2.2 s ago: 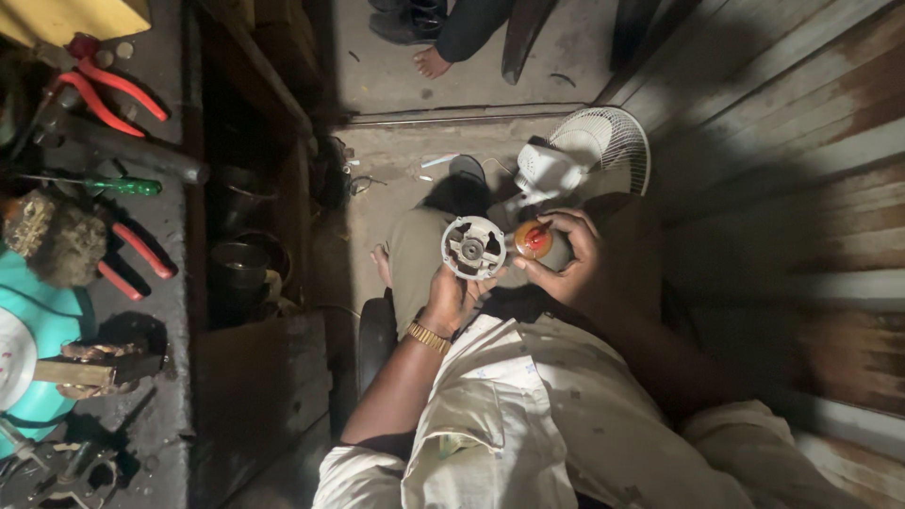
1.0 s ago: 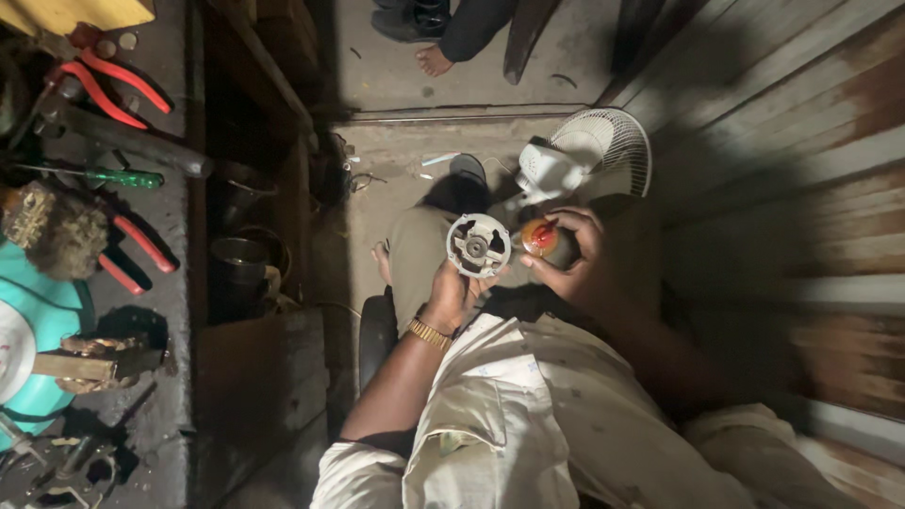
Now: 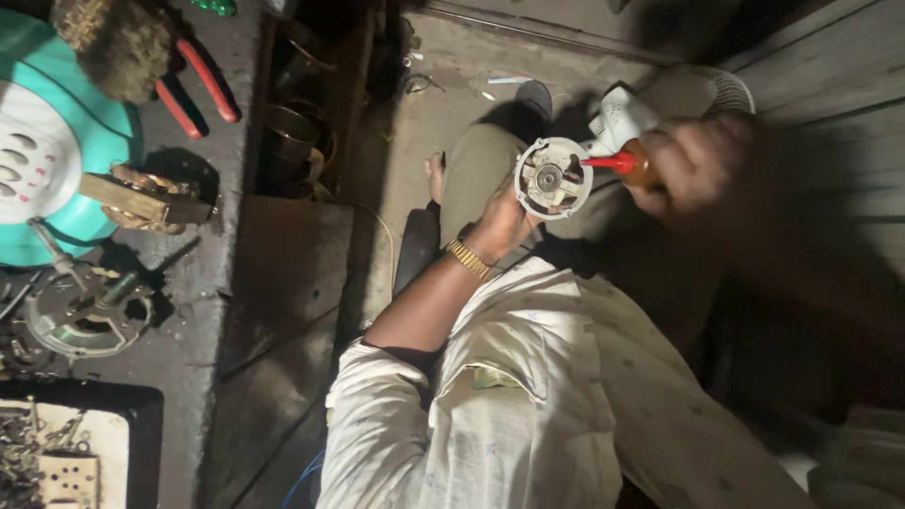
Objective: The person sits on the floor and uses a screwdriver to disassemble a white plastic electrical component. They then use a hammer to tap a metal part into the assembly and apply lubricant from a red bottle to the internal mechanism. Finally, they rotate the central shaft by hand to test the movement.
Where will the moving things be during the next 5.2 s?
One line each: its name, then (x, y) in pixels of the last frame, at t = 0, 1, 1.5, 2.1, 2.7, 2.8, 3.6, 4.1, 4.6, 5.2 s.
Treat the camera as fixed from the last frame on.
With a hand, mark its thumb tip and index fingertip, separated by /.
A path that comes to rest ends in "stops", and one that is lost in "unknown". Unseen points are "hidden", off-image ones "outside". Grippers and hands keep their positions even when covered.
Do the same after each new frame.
round white motor end housing: (552, 178) (560, 181) (561, 179) (563, 177) (566, 175) (567, 175) (571, 172) (573, 172) (575, 171) (570, 165)
oil bottle with red nozzle: (643, 164) (635, 157) (634, 165) (632, 161) (629, 157) (630, 156) (623, 150) (623, 151) (619, 152) (627, 150)
right hand: (629, 184)/(651, 140) (632, 172)/(643, 145) (632, 183)/(645, 149) (631, 174)/(641, 144) (632, 172)/(639, 139) (631, 172)/(638, 138) (627, 172)/(631, 135) (624, 173)/(627, 134) (624, 178)/(626, 138) (630, 175)/(638, 128)

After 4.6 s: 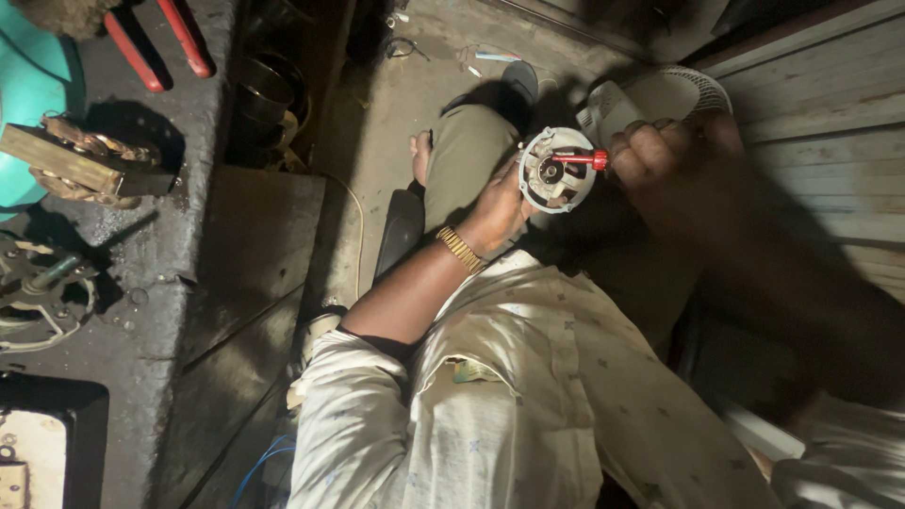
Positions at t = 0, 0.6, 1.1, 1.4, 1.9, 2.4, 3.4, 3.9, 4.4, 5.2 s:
round white motor end housing: (557, 170) (553, 163) (534, 163) (528, 172) (548, 170) (545, 166) (537, 167) (540, 166) (544, 166) (532, 163)
oil bottle with red nozzle: (611, 160) (617, 158) (702, 128) (679, 115) (620, 127) (638, 127) (655, 123) (649, 127) (671, 148) (674, 160)
left hand: (521, 154)/(547, 144) (522, 152)/(548, 139) (515, 151)/(545, 140) (517, 159)/(548, 156) (534, 158)/(567, 157) (531, 152)/(570, 148) (522, 153)/(558, 152) (523, 151)/(561, 152) (533, 156)/(566, 161) (523, 157)/(552, 160)
right hand: (612, 187)/(620, 147) (617, 183)/(631, 136) (669, 150)/(719, 104) (649, 120)/(698, 97) (597, 141)/(639, 108) (613, 148)/(667, 112) (624, 146)/(684, 109) (616, 149)/(670, 107) (638, 170)/(700, 129) (637, 180)/(696, 148)

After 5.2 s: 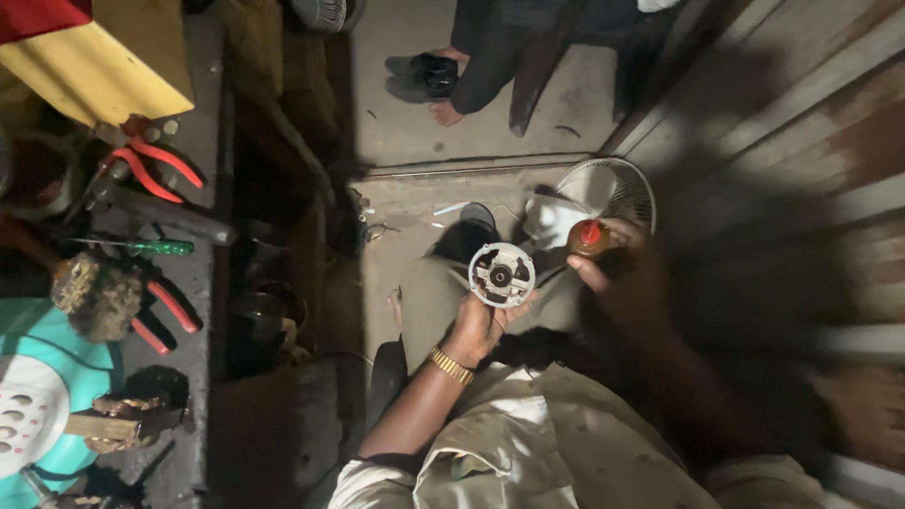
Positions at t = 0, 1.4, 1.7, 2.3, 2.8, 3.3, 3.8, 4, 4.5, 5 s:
round white motor end housing: (501, 274) (516, 271) (517, 274) (512, 269) (517, 254) (510, 241) (449, 251) (452, 258) (449, 267) (447, 273)
oil bottle with red nozzle: (591, 239) (581, 238) (581, 240) (590, 235) (596, 229) (546, 187) (332, 144) (268, 118) (191, 94) (181, 82)
left hand: (491, 273)/(515, 266) (494, 268)/(513, 256) (495, 271)/(510, 259) (488, 267)/(506, 254) (491, 262)/(512, 253) (474, 249)/(494, 233) (422, 258)/(440, 239) (425, 264)/(442, 246) (430, 270)/(440, 252) (422, 270)/(444, 258)
right hand: (573, 263)/(602, 225) (562, 266)/(591, 228) (560, 269)/(591, 228) (572, 266)/(601, 222) (567, 256)/(592, 214) (499, 222)/(510, 175) (336, 151)/(332, 113) (267, 125)/(264, 88) (185, 84)/(202, 71) (403, 189)/(403, 137)

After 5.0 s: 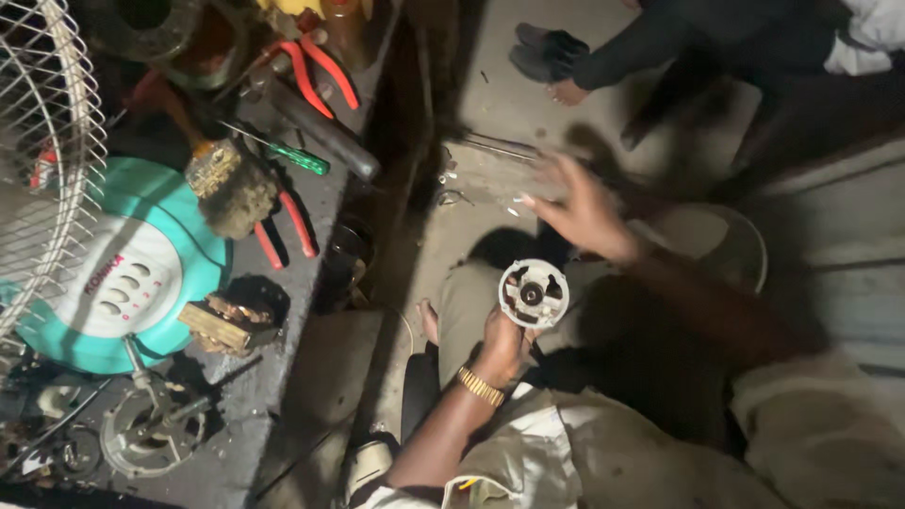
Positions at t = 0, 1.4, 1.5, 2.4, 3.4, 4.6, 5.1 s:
round white motor end housing: (533, 294) (621, 343) (622, 345) (623, 338) stops
left hand: (510, 284)/(533, 278) (591, 324)/(612, 321) (594, 326)/(617, 323) (587, 319)/(616, 317) (586, 314)/(607, 310) stops
right hand: (528, 203)/(547, 151) (619, 405)/(635, 357) (620, 404)/(633, 352) (616, 401)/(627, 349) stops

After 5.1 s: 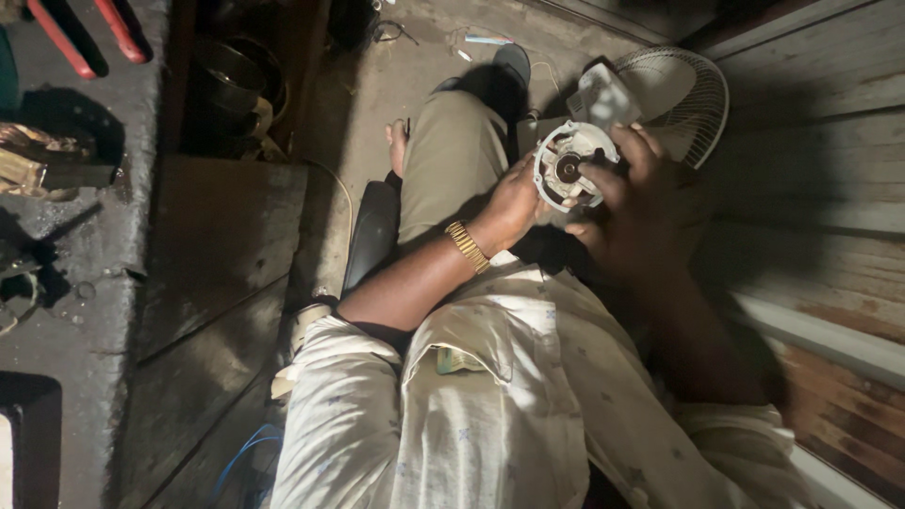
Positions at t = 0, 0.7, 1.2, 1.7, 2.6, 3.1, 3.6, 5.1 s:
right hand: (563, 227)/(588, 163) (567, 223)/(597, 159) (561, 222)/(595, 161) (544, 225)/(579, 163) (552, 227)/(582, 162) (563, 220)/(591, 157) (550, 230)/(576, 166) (565, 223)/(593, 158)

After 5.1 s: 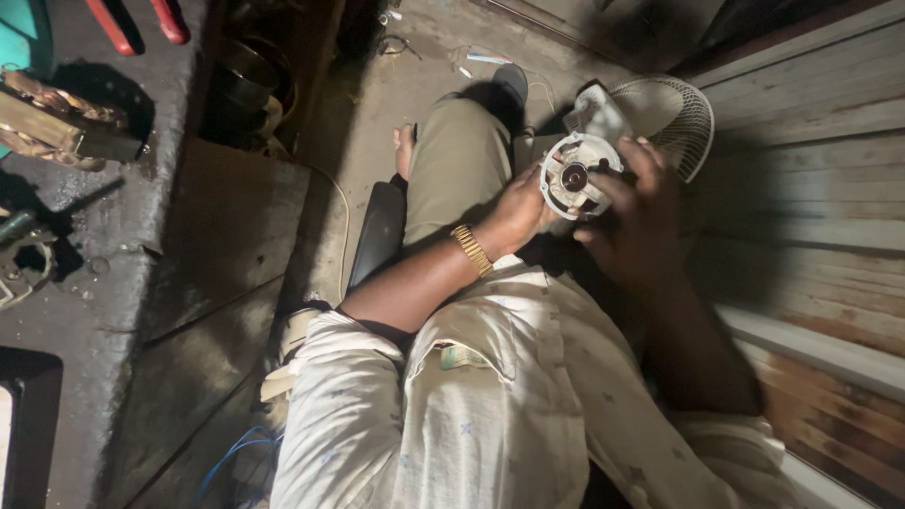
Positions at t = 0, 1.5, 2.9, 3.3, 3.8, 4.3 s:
round white motor end housing: (580, 177) (585, 208) (586, 188) stops
left hand: (547, 159)/(577, 159) (555, 180)/(594, 195) (544, 178)/(580, 176) (543, 181)/(577, 180) stops
right hand: (568, 231)/(597, 170) (590, 254)/(596, 164) (565, 247)/(600, 183) stops

